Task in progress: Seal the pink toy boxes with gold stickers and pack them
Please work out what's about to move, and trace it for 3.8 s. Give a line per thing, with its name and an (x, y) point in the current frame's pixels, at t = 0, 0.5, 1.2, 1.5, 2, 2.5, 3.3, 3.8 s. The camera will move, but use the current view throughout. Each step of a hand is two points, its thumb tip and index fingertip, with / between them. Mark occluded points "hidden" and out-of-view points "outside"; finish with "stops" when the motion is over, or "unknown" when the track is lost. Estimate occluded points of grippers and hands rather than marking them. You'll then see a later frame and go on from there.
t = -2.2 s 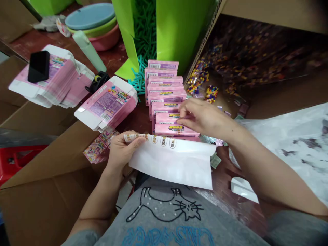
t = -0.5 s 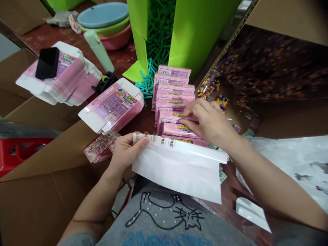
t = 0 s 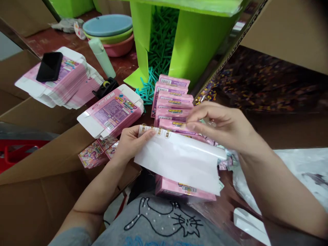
white sheet of gold stickers: (178, 159) (175, 152) (178, 148) (181, 147) (183, 150) (182, 140) (182, 135) (182, 123)
left hand: (157, 131)/(155, 133) (154, 126)/(153, 129) (160, 123)/(159, 126) (162, 121)/(161, 124) (163, 119)/(162, 123) (160, 107)/(159, 118) (162, 100)/(160, 110) (157, 100)/(157, 110)
right hand: (183, 127)/(184, 130) (177, 114)/(176, 115) (177, 112)/(175, 112) (178, 117)/(176, 120) (177, 105)/(176, 98) (174, 100)/(175, 104) (166, 101)/(165, 103) (173, 86)/(174, 79)

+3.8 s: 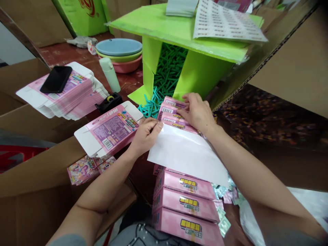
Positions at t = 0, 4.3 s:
white sheet of gold stickers: (187, 152) outside
row of pink toy boxes: (182, 172) (186, 186)
left hand: (162, 124)/(161, 133) outside

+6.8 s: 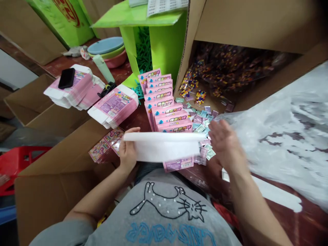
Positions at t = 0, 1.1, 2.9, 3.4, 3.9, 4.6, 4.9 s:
white sheet of gold stickers: (163, 146) (174, 113) (169, 137) (157, 163) (151, 160) (151, 159) (153, 152)
left hand: (135, 133)/(138, 133) (132, 106)/(138, 101) (144, 125)/(142, 127) (140, 146)/(137, 148) (133, 143)/(129, 144) (136, 144)/(132, 146) (138, 136)/(133, 139)
right hand: (220, 140)/(218, 119) (195, 121)/(201, 112) (207, 117)/(200, 120) (200, 135)/(198, 133) (186, 148)/(184, 145) (174, 136)/(175, 136) (182, 142)/(178, 141)

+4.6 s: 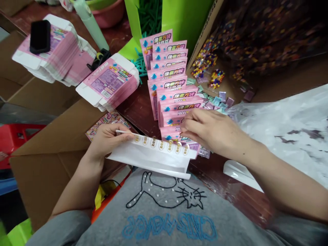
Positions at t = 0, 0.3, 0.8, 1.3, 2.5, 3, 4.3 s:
white sheet of gold stickers: (153, 155) (156, 147) (160, 145) (163, 135) (167, 123) (173, 114) (167, 110)
left hand: (135, 136)/(131, 138) (137, 127)/(132, 129) (139, 123)/(133, 126) (143, 114)/(137, 117) (146, 106)/(141, 110) (150, 98)/(146, 101) (141, 93)/(141, 100)
right hand: (182, 130)/(182, 129) (195, 140)/(189, 138) (185, 116)/(185, 114) (193, 124)/(193, 125) (175, 93)/(178, 94) (178, 89)/(175, 97) (165, 81)/(165, 77)

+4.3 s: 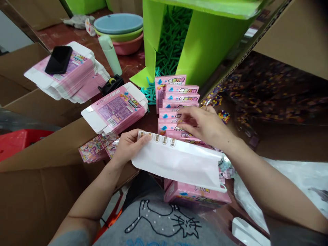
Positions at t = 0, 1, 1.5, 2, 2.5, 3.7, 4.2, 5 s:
white sheet of gold stickers: (178, 159) (181, 147) (185, 137) (190, 133) (188, 128) (190, 121) (189, 120) (171, 128)
left hand: (152, 136)/(150, 139) (157, 123)/(155, 130) (163, 116)/(158, 125) (166, 106)/(159, 119) (163, 103)/(159, 116) (165, 96)/(157, 110) (167, 100)/(160, 112) (142, 115)/(143, 122)
right hand: (177, 124)/(178, 120) (177, 113)/(178, 112) (182, 103)/(183, 105) (179, 105)/(175, 106) (183, 95)/(183, 95) (181, 86)/(179, 83) (166, 87)/(168, 93) (172, 73)/(167, 74)

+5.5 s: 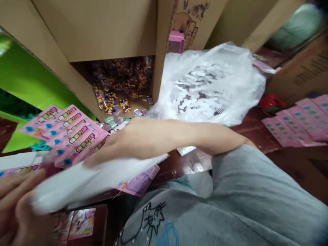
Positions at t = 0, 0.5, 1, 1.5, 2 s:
white sheet of gold stickers: (95, 180) (207, 140) (203, 146) (198, 152) (191, 161)
row of pink toy boxes: (90, 142) (90, 142) (105, 160) (106, 162) (99, 170)
right hand: (116, 148)/(94, 159) (195, 134)/(184, 129) (5, 139)/(32, 128) unknown

